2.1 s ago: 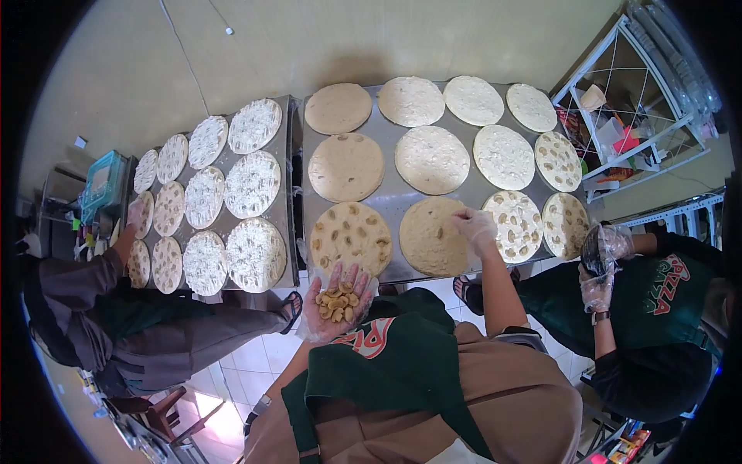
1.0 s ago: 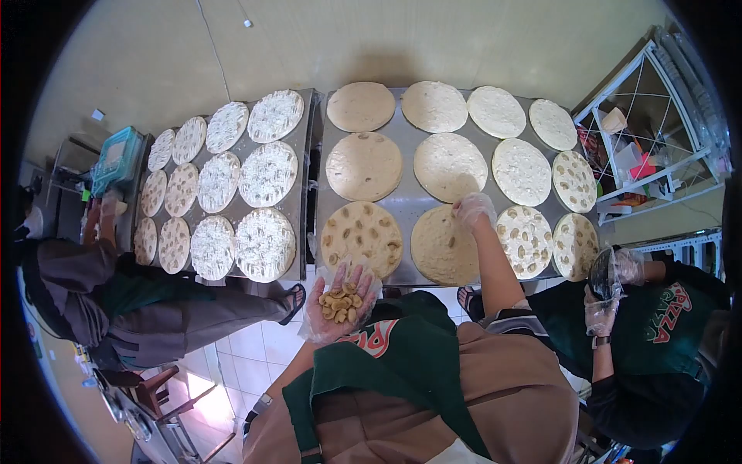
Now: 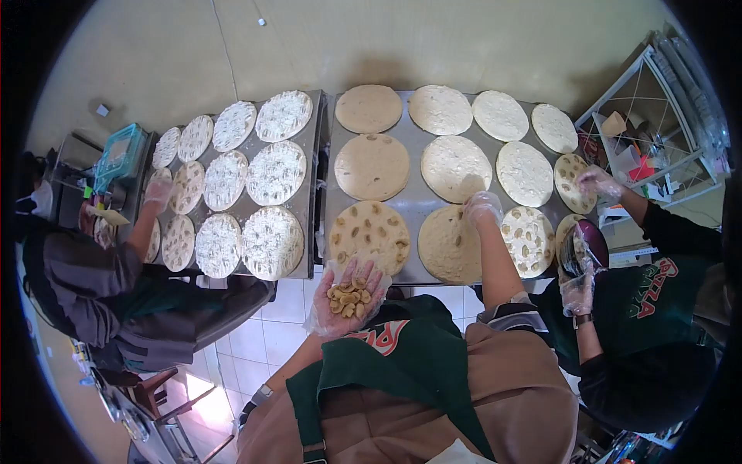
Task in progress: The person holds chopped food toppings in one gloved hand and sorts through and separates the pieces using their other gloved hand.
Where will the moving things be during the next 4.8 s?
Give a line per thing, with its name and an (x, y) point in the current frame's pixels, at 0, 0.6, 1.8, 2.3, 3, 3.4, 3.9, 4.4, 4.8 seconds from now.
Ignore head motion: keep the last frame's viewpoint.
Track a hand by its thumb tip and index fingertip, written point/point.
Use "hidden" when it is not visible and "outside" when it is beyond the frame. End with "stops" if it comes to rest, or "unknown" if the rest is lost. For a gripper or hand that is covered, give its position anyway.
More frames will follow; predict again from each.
handful of sliced mushrooms: (349, 298) (340, 298) (342, 294) (354, 267) (366, 260) (382, 261) (351, 280) (338, 289) (337, 288)
left hand: (330, 269)/(355, 257) (320, 271)/(345, 257) (323, 264)/(348, 253) (330, 237)/(361, 223) (357, 231)/(388, 215) (364, 234)/(390, 218) (329, 254)/(356, 240) (313, 266)/(338, 248) (311, 265)/(336, 248)
right hand: (465, 205)/(470, 204) (462, 209)/(469, 204) (468, 216)/(472, 214) (472, 201)/(472, 198) (381, 262)/(373, 246) (429, 238)/(423, 227) (489, 232)/(492, 229) (478, 218)/(482, 218) (495, 220)/(492, 213)

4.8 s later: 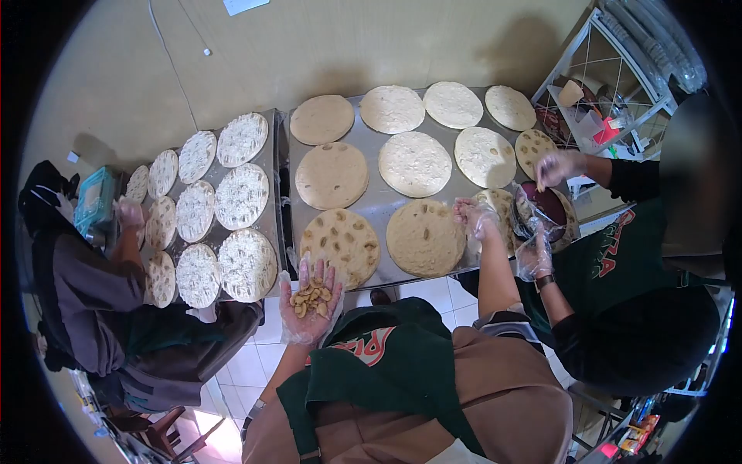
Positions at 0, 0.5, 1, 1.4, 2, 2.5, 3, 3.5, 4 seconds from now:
handful of sliced mushrooms: (311, 298) (315, 295) (314, 297) (340, 282) (351, 269) (338, 279) (344, 279) (354, 279) (355, 290)
left hand: (283, 280)/(303, 260) (288, 274)/(311, 256) (287, 276)/(309, 258) (313, 257)/(339, 240) (332, 249)/(357, 229) (319, 258)/(343, 242) (323, 256)/(352, 240) (340, 253)/(375, 244) (343, 262)/(373, 252)
right hand: (459, 208)/(455, 202) (457, 230)/(461, 225) (451, 224)/(459, 221) (451, 222)/(458, 219) (373, 273)/(374, 259) (461, 254)/(462, 252) (447, 241)/(450, 243) (375, 278)/(361, 256) (446, 264)/(446, 258)

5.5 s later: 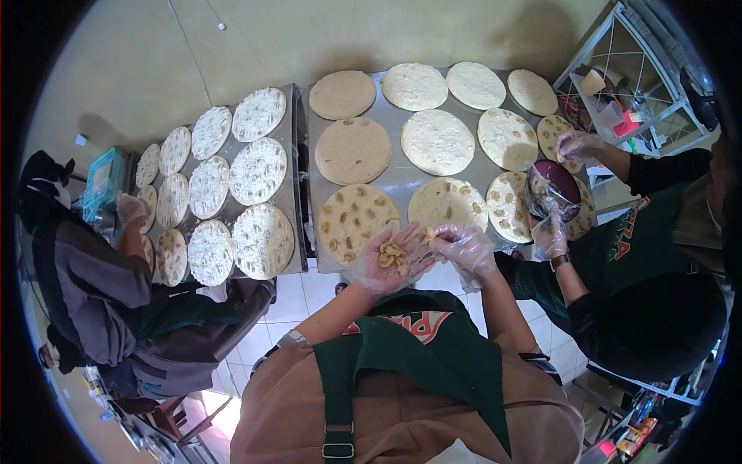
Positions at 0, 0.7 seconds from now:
handful of sliced mushrooms: (393, 256) (376, 259)
left hand: (391, 230)/(419, 223) (369, 237)/(390, 228)
right hand: (431, 244)/(430, 240) (445, 246)/(449, 241)

